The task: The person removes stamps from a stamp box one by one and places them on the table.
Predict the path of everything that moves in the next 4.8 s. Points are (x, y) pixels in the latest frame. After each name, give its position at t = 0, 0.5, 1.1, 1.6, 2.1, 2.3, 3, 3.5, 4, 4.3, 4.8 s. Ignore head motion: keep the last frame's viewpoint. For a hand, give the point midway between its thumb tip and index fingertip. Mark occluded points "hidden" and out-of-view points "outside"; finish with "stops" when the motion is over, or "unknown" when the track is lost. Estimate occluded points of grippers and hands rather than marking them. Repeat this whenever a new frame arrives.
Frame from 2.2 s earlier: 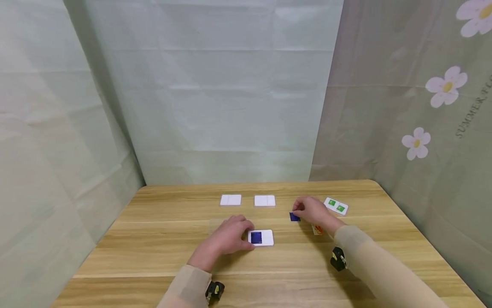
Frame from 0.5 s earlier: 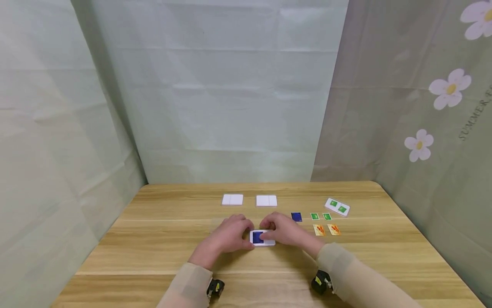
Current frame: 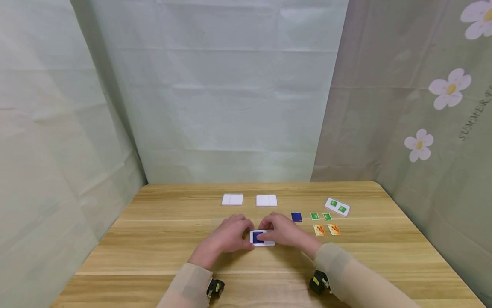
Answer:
dark blue stamp: (258, 238) (259, 236) (263, 227) (276, 214) stops
right hand: (250, 235) (250, 234) (258, 224) (270, 211) (275, 211) (274, 212) (273, 213) (273, 214) (272, 214) (273, 212) (270, 216)

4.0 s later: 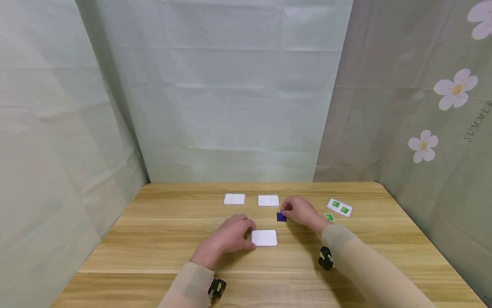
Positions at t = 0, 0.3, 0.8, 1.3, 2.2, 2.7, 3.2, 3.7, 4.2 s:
left hand: (247, 241) (247, 241) (247, 241) (247, 241) (247, 241) (247, 241) (248, 241) (238, 233) (221, 226)
right hand: (274, 214) (274, 212) (271, 216) (266, 227) (265, 238) stops

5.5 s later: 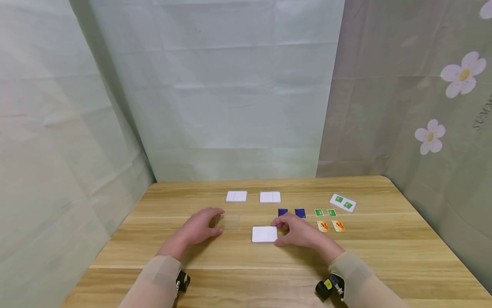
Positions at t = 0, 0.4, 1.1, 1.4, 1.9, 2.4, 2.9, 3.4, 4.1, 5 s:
clear plastic lid: (228, 222) (231, 221) (251, 222) (258, 226) (263, 230) (264, 232) (264, 233) (264, 232) (263, 233) (255, 230)
left hand: (214, 222) (219, 221) (237, 222) (243, 227) (249, 231) (251, 234) (251, 236) (251, 235) (249, 248) (244, 250)
right hand: (265, 237) (265, 238) (265, 237) (265, 237) (265, 235) (265, 236) (264, 237) (265, 236) (269, 250) (260, 251)

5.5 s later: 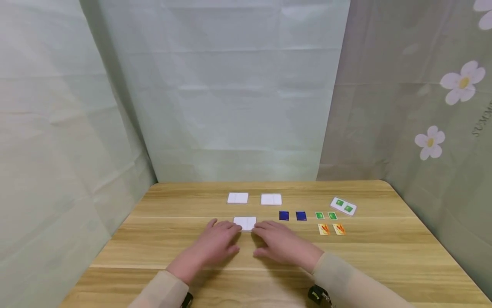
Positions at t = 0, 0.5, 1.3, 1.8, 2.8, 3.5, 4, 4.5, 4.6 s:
white stamp box base: (244, 223) (237, 217) stops
clear plastic lid: (244, 222) (237, 216) stops
left hand: (232, 239) (224, 231) (225, 228) (243, 228) (274, 229) (287, 226) (293, 226) stops
right hand: (244, 243) (235, 236) (240, 232) (266, 228) (323, 214) (339, 207) (339, 210) stops

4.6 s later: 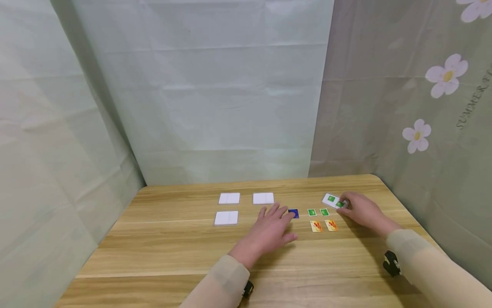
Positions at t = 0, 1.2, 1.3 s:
white stamp box base: (334, 202) (327, 204) (323, 205)
clear plastic lid: (334, 201) (327, 203) (323, 204)
green stamp: (340, 204) (332, 206) (328, 207)
right hand: (332, 208) (322, 209) (319, 210)

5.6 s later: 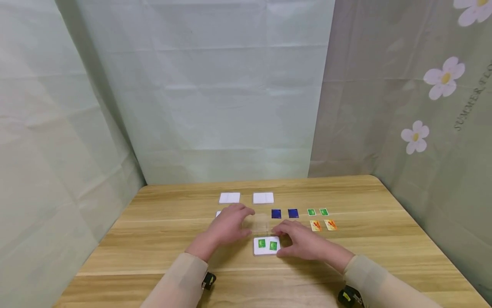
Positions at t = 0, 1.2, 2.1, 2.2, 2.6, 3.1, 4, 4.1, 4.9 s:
green stamp: (273, 246) (273, 246) (273, 246) (274, 249) (274, 248) (274, 243) (274, 242) (275, 240) (297, 225)
left hand: (245, 223) (246, 217) (252, 242) (252, 243) (254, 247) (253, 248) stops
right hand: (265, 245) (264, 247) (266, 245) (266, 245) (266, 247) (267, 245) (268, 240) (269, 238) (290, 224)

